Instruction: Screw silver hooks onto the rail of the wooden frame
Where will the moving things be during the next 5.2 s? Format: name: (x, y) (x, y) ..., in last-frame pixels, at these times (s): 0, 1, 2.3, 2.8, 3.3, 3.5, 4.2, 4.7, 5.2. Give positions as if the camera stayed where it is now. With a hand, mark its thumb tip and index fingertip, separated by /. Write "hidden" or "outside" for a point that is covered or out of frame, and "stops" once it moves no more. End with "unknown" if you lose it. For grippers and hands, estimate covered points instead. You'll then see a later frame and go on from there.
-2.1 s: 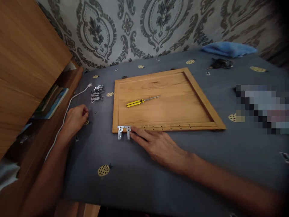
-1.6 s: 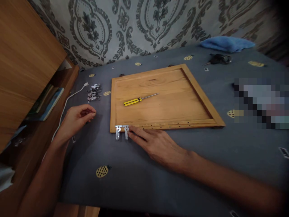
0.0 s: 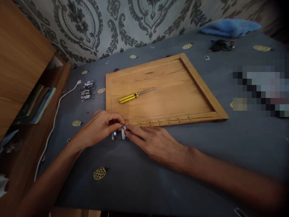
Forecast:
yellow and black screwdriver: (135, 96) (135, 96) (114, 92) (111, 103) (110, 107) (110, 107) (127, 106) (124, 108) (127, 105)
left hand: (122, 124)/(124, 127) (128, 140)/(124, 125) stops
right hand: (139, 138)/(126, 133) (140, 138)/(125, 133) (109, 86)/(117, 86) (107, 101)/(114, 99) (106, 106)/(117, 102) (104, 108)/(116, 107) (113, 110)/(128, 108) (112, 110)/(123, 108) (114, 108)/(129, 108)

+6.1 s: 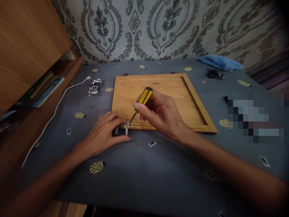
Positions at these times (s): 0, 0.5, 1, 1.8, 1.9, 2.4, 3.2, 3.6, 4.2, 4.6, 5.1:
yellow and black screwdriver: (141, 104) (141, 103) (142, 102) (142, 104) (142, 104) (145, 101) (130, 103) (127, 104) (130, 103) stops
left hand: (131, 137)/(128, 125) (124, 139)/(129, 127) (125, 137)/(130, 127) (128, 136)/(130, 127) stops
right hand: (130, 105)/(139, 107) (132, 104)/(140, 107) (133, 102)/(140, 106) (134, 104)/(141, 108) (134, 103)/(141, 108) (134, 101)/(143, 107) (113, 110)/(130, 110) (117, 114)/(131, 108) (118, 110)/(132, 103) (118, 109)/(131, 104) (116, 106)/(131, 101)

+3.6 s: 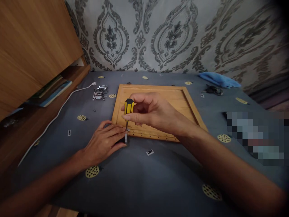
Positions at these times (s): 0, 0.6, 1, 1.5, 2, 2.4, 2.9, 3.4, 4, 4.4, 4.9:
yellow and black screwdriver: (128, 112) (132, 111) (133, 110) (132, 110) (132, 110) (130, 112) (133, 108) (133, 109) (139, 101) (135, 106) (134, 108)
right hand: (119, 119)/(132, 115) (120, 116)/(133, 111) (121, 115)/(132, 112) (119, 112)/(132, 108) (121, 113)/(133, 107) (117, 116)/(132, 110) (123, 112)/(129, 109) (124, 114)/(130, 112) (125, 100)/(140, 105) (121, 106)/(138, 109) (120, 108)/(142, 109)

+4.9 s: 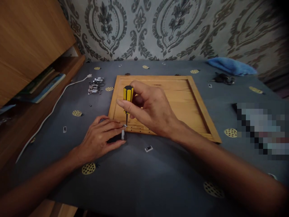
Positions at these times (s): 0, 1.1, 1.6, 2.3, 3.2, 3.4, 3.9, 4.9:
left hand: (125, 139)/(126, 131) (126, 141)/(116, 132) (124, 138)/(122, 131) (124, 139)/(124, 132) (125, 139)/(123, 133) (125, 139)/(123, 133) (125, 139)/(124, 134) (124, 139)/(125, 130)
right hand: (111, 103)/(138, 104) (114, 103)/(136, 105) (116, 101)/(136, 104) (117, 101)/(137, 103) (115, 102)/(135, 106) (112, 106)/(134, 107) (115, 103)/(137, 105) (117, 103)/(138, 105)

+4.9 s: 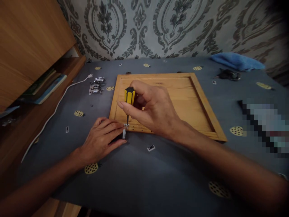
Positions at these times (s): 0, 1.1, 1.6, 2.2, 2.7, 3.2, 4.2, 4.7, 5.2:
right hand: (118, 102)/(139, 104) (114, 107)/(132, 108) (112, 110)/(129, 110) (114, 108)/(125, 105) (113, 105)/(128, 105) (114, 106)/(132, 104) (112, 110)/(131, 110) (116, 106)/(132, 104) (116, 109)/(125, 110)

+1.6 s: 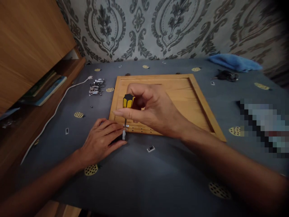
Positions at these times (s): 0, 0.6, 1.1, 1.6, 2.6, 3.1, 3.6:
right hand: (111, 111)/(128, 111) (114, 109)/(125, 106) (113, 107)/(127, 106) (113, 107)/(131, 105) (111, 111)/(130, 111) (115, 107)/(131, 105) (115, 111)/(125, 111)

